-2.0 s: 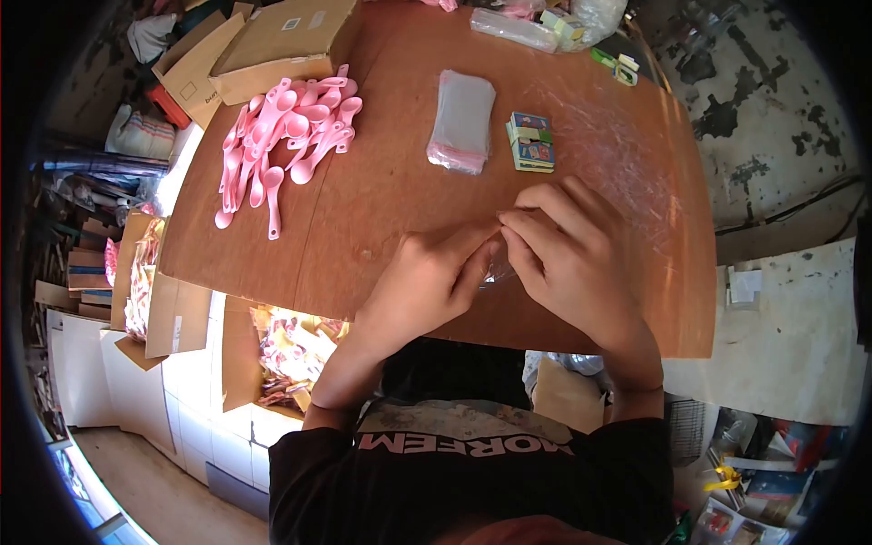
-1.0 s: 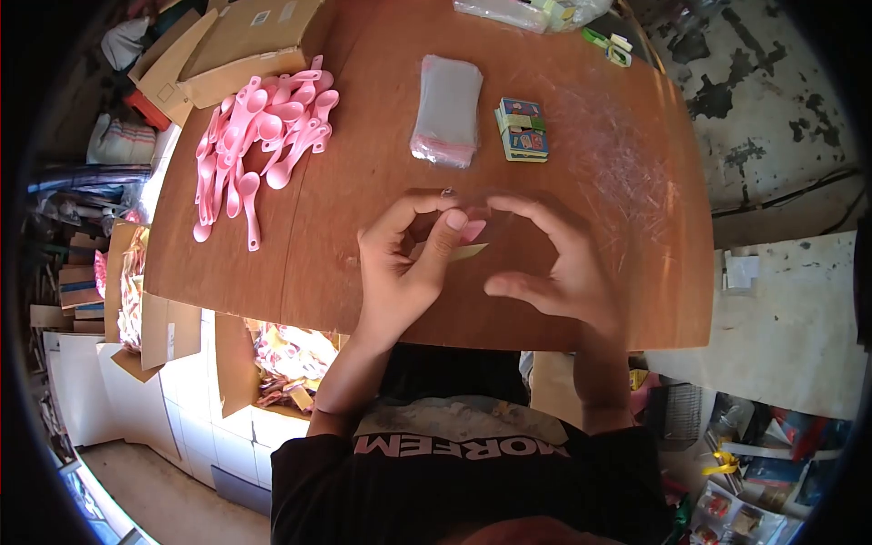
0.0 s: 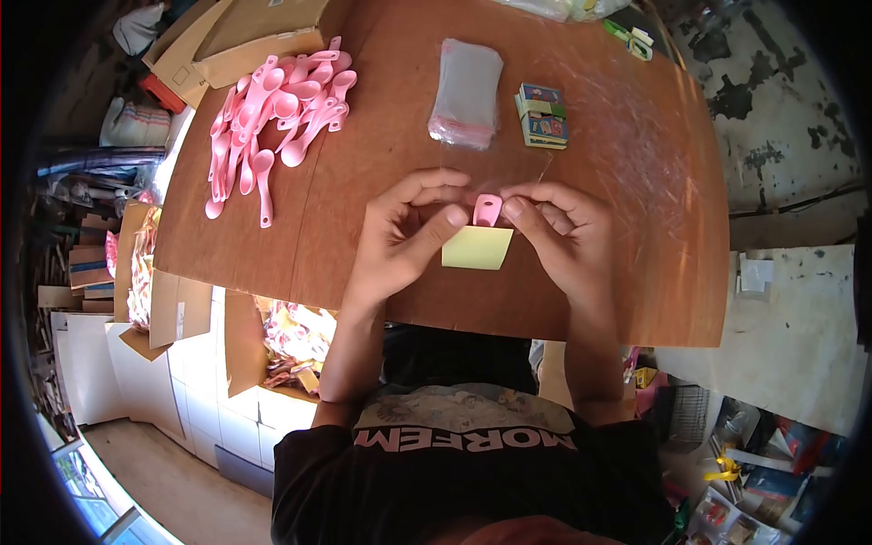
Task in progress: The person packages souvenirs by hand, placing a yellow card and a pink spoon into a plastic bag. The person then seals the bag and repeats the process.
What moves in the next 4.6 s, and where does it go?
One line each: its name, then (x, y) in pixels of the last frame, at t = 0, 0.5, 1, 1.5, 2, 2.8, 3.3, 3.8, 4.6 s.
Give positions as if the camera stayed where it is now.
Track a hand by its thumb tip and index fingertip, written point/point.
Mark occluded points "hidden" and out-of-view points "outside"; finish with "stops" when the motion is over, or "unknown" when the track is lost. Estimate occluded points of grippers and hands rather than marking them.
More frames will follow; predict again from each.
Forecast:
clear bag packed with pink spoon and yellow card: (480, 234) (475, 239) (472, 248) (468, 246) (465, 242) (244, 315) hidden hidden hidden
left hand: (468, 215)/(467, 175) (440, 204)/(445, 183) (431, 219)/(444, 211) (446, 215)/(446, 202) (437, 206)/(437, 182) (229, 327)/(230, 315) (217, 329)/(208, 331) (331, 237)/(323, 223) (415, 252)/(408, 218)
right hand: (508, 210)/(501, 193) (517, 209)/(509, 192) (520, 223)/(508, 216) (514, 228)/(508, 213) (497, 238)/(503, 207) (489, 245)/(489, 217) (465, 151)/(469, 116) (460, 154)/(477, 111) (465, 213)/(444, 187)

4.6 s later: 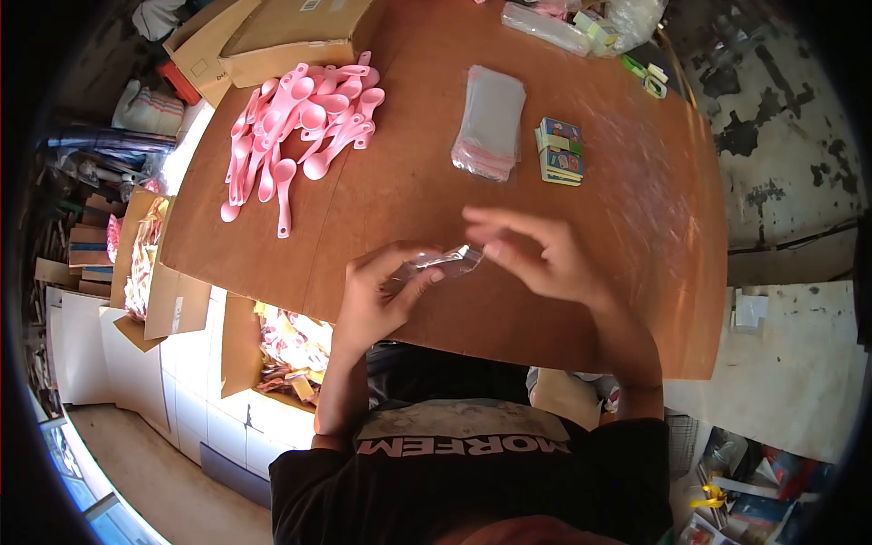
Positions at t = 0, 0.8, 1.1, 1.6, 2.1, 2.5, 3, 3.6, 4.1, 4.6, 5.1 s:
clear plastic bag: (439, 263) (431, 239) (439, 251) (446, 258) (481, 267) stops
yellow-backed picture card: hidden (528, 192) (473, 201) (447, 257) (482, 244) stops
clear plastic bag: (439, 263) (423, 240) (429, 253) (435, 260) (396, 231) (399, 230) (438, 250) (467, 258) (469, 247) (475, 241) (485, 256)
yellow-backed picture card: hidden hidden hidden hidden hidden hidden (500, 198) (468, 260) (468, 249) (464, 267) (463, 269)
left hand: (437, 280)/(433, 247) (425, 246)/(410, 210) (438, 255)/(422, 216) (454, 260)/(447, 219) (397, 227)/(376, 190) (395, 216)/(376, 186) (464, 247)/(455, 202) (482, 257)/(474, 199) (484, 242)/(451, 177) (489, 258)/(471, 192) (505, 273)/(505, 225)
right hand: (490, 248)/(472, 222) (567, 192)/(569, 182) (510, 186)/(511, 175) (469, 242)/(465, 233) (545, 172)/(544, 157) (575, 176)/(577, 165) (551, 190)/(554, 181) (492, 243)/(496, 235) (514, 220)/(514, 205) (516, 251)/(489, 240) (501, 266)/(484, 251)

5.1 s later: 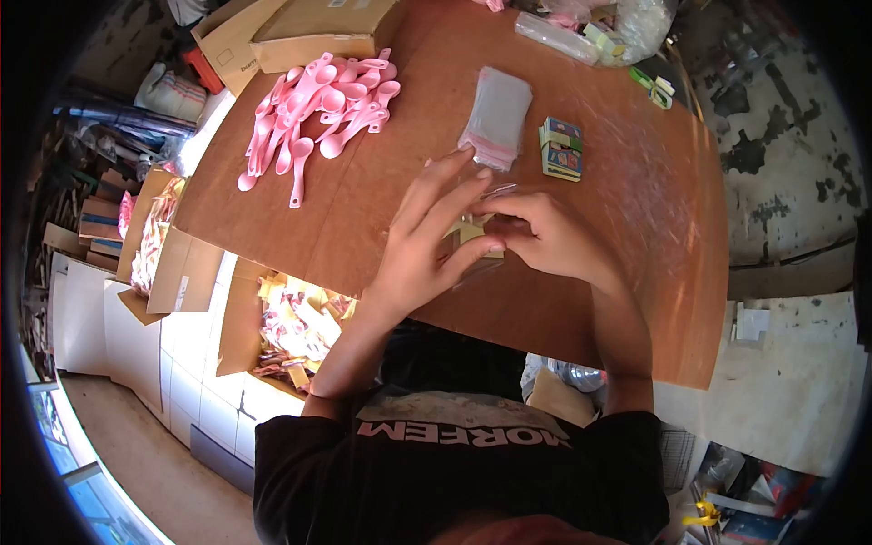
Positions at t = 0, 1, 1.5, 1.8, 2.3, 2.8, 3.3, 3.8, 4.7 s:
clear plastic bag: (477, 218) (282, 218) (298, 217) (384, 222) (443, 234) (410, 224) (398, 214) (415, 219) (499, 208)
yellow-backed picture card: (456, 229) (256, 220) (274, 216) (354, 214) (418, 225) (375, 211) (372, 201) (392, 202) (451, 235)
pink plastic spoon: hidden hidden (407, 129) (464, 194) (524, 199) (547, 243) (497, 263) (467, 234) (502, 210)
left hand: (494, 233)/(494, 183) (259, 208)/(260, 188) (289, 207)/(279, 180) (384, 206)/(358, 171) (446, 222)/(419, 184) (378, 197)/(375, 176) (369, 181)/(379, 169) (395, 184)/(404, 172) (507, 233)/(501, 172)
right hand: (493, 233)/(477, 218) (356, 119)/(347, 107) (430, 141)/(422, 144) (481, 219)/(457, 217) (537, 228)/(515, 221) (581, 264)/(577, 249) (534, 278)/(539, 276) (504, 257)/(505, 255) (530, 205)/(524, 193)

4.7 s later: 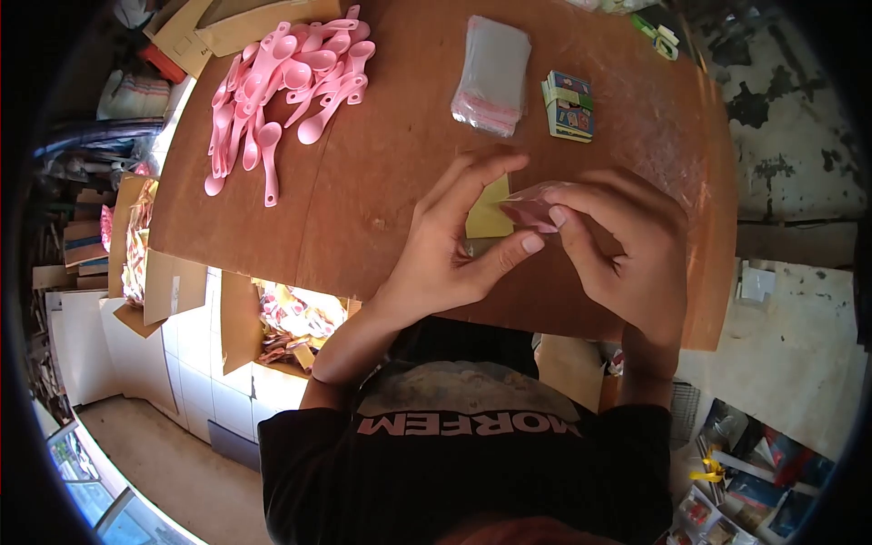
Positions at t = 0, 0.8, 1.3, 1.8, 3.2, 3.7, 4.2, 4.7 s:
clear plastic bag: (525, 211) (555, 260) (526, 213) (513, 203) (505, 276) (499, 273) (489, 272) (484, 268)
yellow-backed picture card: (467, 249) hidden hidden (498, 214) (501, 298) (495, 287) (486, 284) (481, 280)
pink plastic spoon: (529, 214) (551, 270) (531, 235) (530, 219) (525, 253) (517, 254) (510, 250) (506, 249)
left hand: (534, 238)/(524, 163) (540, 245)/(560, 214) (485, 222)/(473, 167) (499, 232)/(443, 137) (475, 242)/(486, 219) (466, 246)/(481, 241) (461, 245)/(475, 242) (452, 244)/(471, 241)
right hand: (565, 210)/(559, 196) (588, 217)/(594, 210) (681, 135)/(678, 130) (547, 218)/(551, 189) (543, 248)/(538, 235) (543, 255)/(533, 253) (535, 252)/(526, 250) (538, 249)/(518, 251)

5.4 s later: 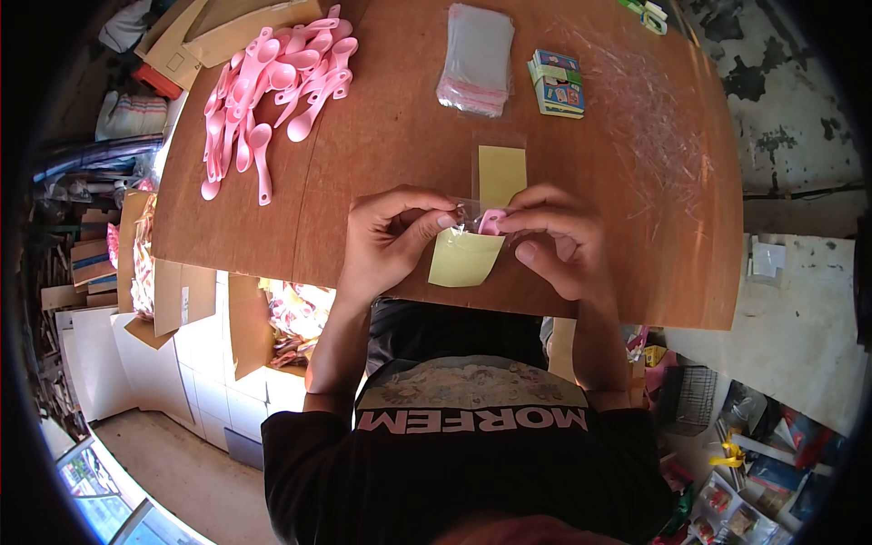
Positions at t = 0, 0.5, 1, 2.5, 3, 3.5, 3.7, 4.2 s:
clear plastic bag: (501, 178) (501, 178) (495, 191) (465, 196) (456, 233) (444, 220) (407, 205) (321, 199)
yellow-backed picture card: (501, 176) (501, 176) (496, 181) (465, 202) (452, 243) (443, 233) (405, 219) (327, 235)
clear plastic bag: (467, 245) (463, 247) (286, 325) hidden hidden hidden hidden hidden
yellow-backed picture card: (465, 258) (461, 262) (291, 336) hidden hidden hidden hidden hidden
left hand: (446, 216)/(451, 205) (460, 232)/(449, 172) (288, 326)/(283, 311) (474, 201)/(470, 170) (483, 214)/(484, 166) (461, 220)/(455, 169) (421, 197)/(409, 167) (338, 211)/(333, 193)
right hand: (514, 244)/(501, 227) (499, 244)/(500, 225) (519, 225)/(515, 208) (510, 183)/(504, 171) (495, 233)/(479, 211) (475, 186)/(456, 178) (438, 148)/(419, 142) (331, 89)/(319, 83)

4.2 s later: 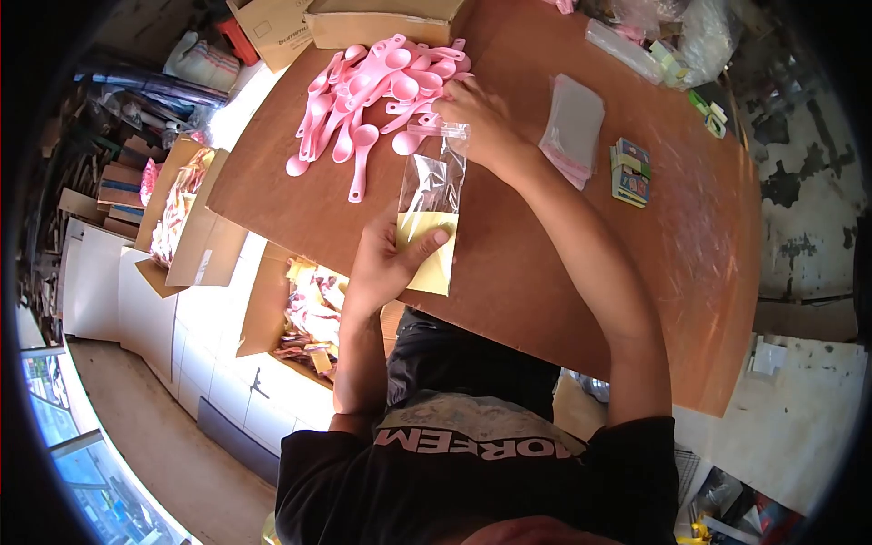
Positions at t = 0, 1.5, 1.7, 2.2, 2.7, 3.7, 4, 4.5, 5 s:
clear plastic bag: (431, 218) (548, 264) (553, 290) (563, 289) (564, 333) (578, 268) (586, 262) (578, 275) (570, 285)
yellow-backed picture card: (426, 252) (523, 277) (535, 304) (564, 306) (549, 351) (562, 288) (575, 280) (570, 289) (564, 301)
pink plastic spoon: (426, 134) (563, 265) (561, 289) (574, 292) (568, 340) (571, 274) (588, 264) (594, 281) (590, 277)
left hand: (447, 234)/(441, 217) (547, 297)/(556, 247) (547, 324)/(564, 259) (562, 284)/(565, 242) (570, 304)/(586, 281) (555, 254)/(557, 235) (583, 252)/(580, 242) (582, 301)/(588, 224) (561, 276)/(568, 230)
right hand: (453, 120)/(442, 110) (590, 252)/(597, 232) (597, 281)/(601, 261) (586, 298)/(583, 278) (609, 301)/(614, 290) (716, 235)/(724, 228) (600, 299)/(611, 253) (615, 271)/(620, 252) (609, 273)/(600, 255)

